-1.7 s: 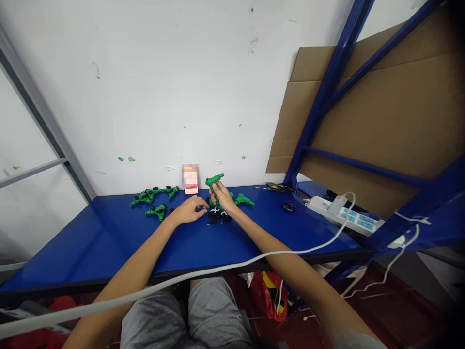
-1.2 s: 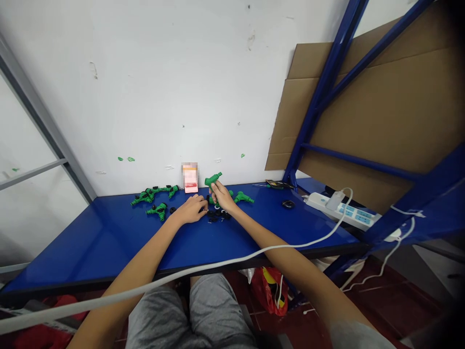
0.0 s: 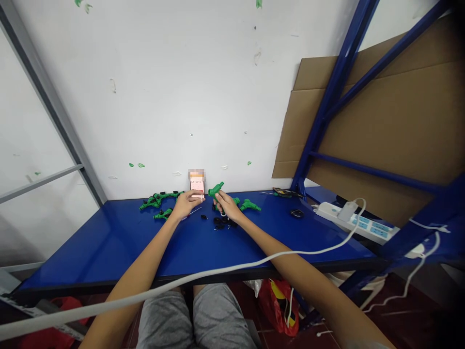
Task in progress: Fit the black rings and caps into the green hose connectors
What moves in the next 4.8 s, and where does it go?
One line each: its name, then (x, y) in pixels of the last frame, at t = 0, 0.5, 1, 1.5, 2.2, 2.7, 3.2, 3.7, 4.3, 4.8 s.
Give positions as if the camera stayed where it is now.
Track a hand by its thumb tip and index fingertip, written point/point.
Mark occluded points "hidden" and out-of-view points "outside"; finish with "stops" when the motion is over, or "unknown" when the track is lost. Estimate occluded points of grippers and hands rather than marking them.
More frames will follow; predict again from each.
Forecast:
small white ring: (201, 196) (201, 196) (203, 197) (206, 197) (209, 194) (213, 192) stops
left hand: (205, 200)/(204, 194) (203, 197)/(200, 194) (204, 195)/(203, 197) (207, 198)/(204, 197) (207, 197)/(209, 196) (209, 204)/(215, 191) (210, 207)/(217, 191) stops

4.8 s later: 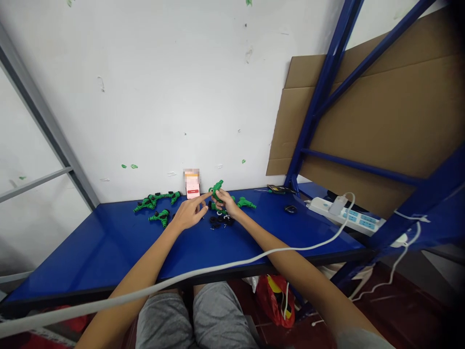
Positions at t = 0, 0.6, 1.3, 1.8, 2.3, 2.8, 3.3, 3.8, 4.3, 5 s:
black threaded cap: hidden hidden hidden hidden hidden (213, 222) (213, 222) (205, 206) (204, 196) (206, 197)
left hand: (206, 208)/(213, 194) (205, 205)/(211, 192) (205, 207)/(212, 192) (202, 206)/(213, 198) (209, 209)/(214, 194) (206, 215)/(212, 214) (210, 223)/(217, 221) (206, 209)/(207, 204) (204, 200)/(206, 194) (206, 200)/(205, 196)

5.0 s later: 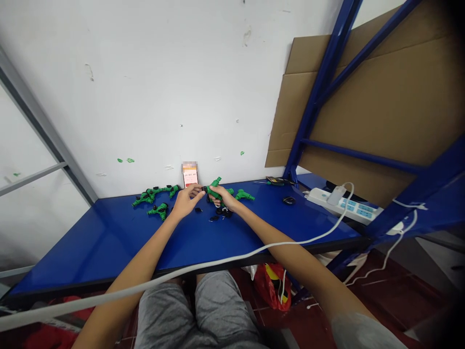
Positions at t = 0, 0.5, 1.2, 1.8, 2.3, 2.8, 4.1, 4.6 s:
left hand: (204, 192)/(203, 188) (205, 194)/(205, 187) (199, 185)/(198, 190) (202, 189)/(203, 191) (207, 193)/(203, 192) (205, 192)/(202, 188) (213, 217)/(215, 216) (225, 218)/(226, 211)

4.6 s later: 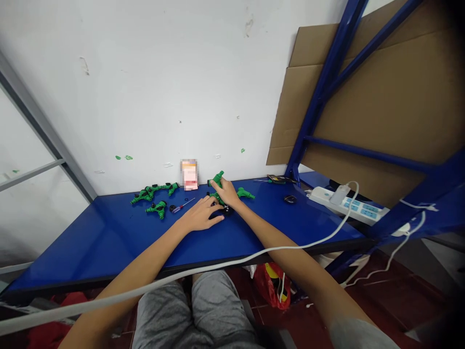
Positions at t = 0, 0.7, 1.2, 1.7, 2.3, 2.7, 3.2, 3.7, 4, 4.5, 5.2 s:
green hose connector: (217, 179) (217, 178) (216, 178) (216, 177) (223, 173) (230, 169) (229, 170) (230, 169) (215, 189) stops
black threaded cap: (209, 182) (209, 182) (208, 181) (209, 181) (215, 175) (221, 172) (220, 173) (221, 172) (208, 186) stops
small white ring: hidden hidden hidden hidden hidden hidden hidden (216, 191) (202, 189) (203, 189) (206, 189)
left hand: (224, 218)/(225, 210) (217, 208)/(215, 207) (226, 213)/(229, 207) (226, 212)/(228, 206) (224, 205)/(227, 206) (225, 203)/(227, 205) (222, 203)/(224, 203) (216, 196)/(216, 194) (204, 190)/(202, 186) (206, 192)/(204, 188) (207, 190)/(208, 188)
right hand: (211, 181)/(214, 186) (210, 181)/(214, 185) (210, 181)/(213, 184) (211, 180)/(214, 183) (216, 174)/(220, 178) (223, 170)/(226, 173) (222, 171)/(226, 174) (223, 168)/(223, 177) (210, 179)/(214, 188) (209, 182)/(210, 192) (210, 183)/(210, 194)

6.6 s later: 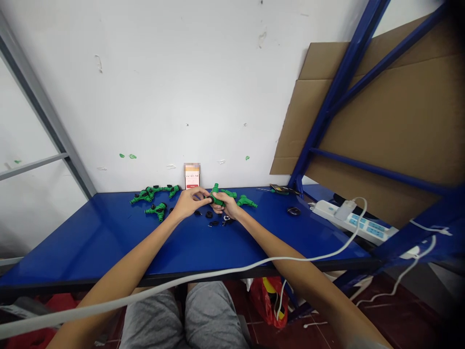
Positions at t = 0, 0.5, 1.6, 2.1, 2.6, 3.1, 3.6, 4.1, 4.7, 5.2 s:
green hose connector: (217, 196) (218, 192) (222, 191) stops
black threaded cap: (211, 199) (212, 195) (217, 188) (218, 191) (219, 187) (219, 188) (219, 191) stops
small white ring: (211, 199) (212, 195) (217, 188) (218, 191) (219, 187) (219, 188) (218, 190) (218, 192) hidden hidden
left hand: (212, 200)/(209, 196) (210, 195)/(211, 193) (207, 209)/(216, 187) (204, 207)/(218, 191) (210, 205)/(218, 187) (212, 208)/(220, 188) (210, 204)/(220, 191) stops
right hand: (212, 193)/(213, 202) (213, 189)/(213, 199) (221, 181)/(218, 194) (218, 186)/(220, 199) (221, 181)/(222, 194) (221, 181)/(221, 196) (218, 184)/(215, 198) (219, 185)/(217, 196) stops

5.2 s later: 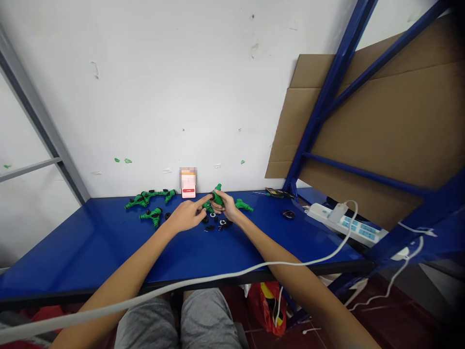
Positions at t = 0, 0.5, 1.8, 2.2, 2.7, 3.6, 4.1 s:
green hose connector: (217, 195) (216, 195) (211, 194) (206, 198) (205, 199) (209, 195) (209, 197)
black threaded cap: (213, 196) (211, 196) (204, 197) (199, 199) stops
left hand: (203, 209)/(212, 196) (203, 205)/(210, 196) (201, 201)/(204, 200) (197, 197)/(199, 202) (197, 198)/(199, 200) (203, 202)/(202, 196) (199, 203)/(200, 194)
right hand: (213, 189)/(215, 202) (212, 189)/(214, 202) (205, 193)/(212, 203) (198, 203)/(206, 207) (198, 203)/(203, 206) (203, 194)/(207, 202) (204, 193)/(207, 202)

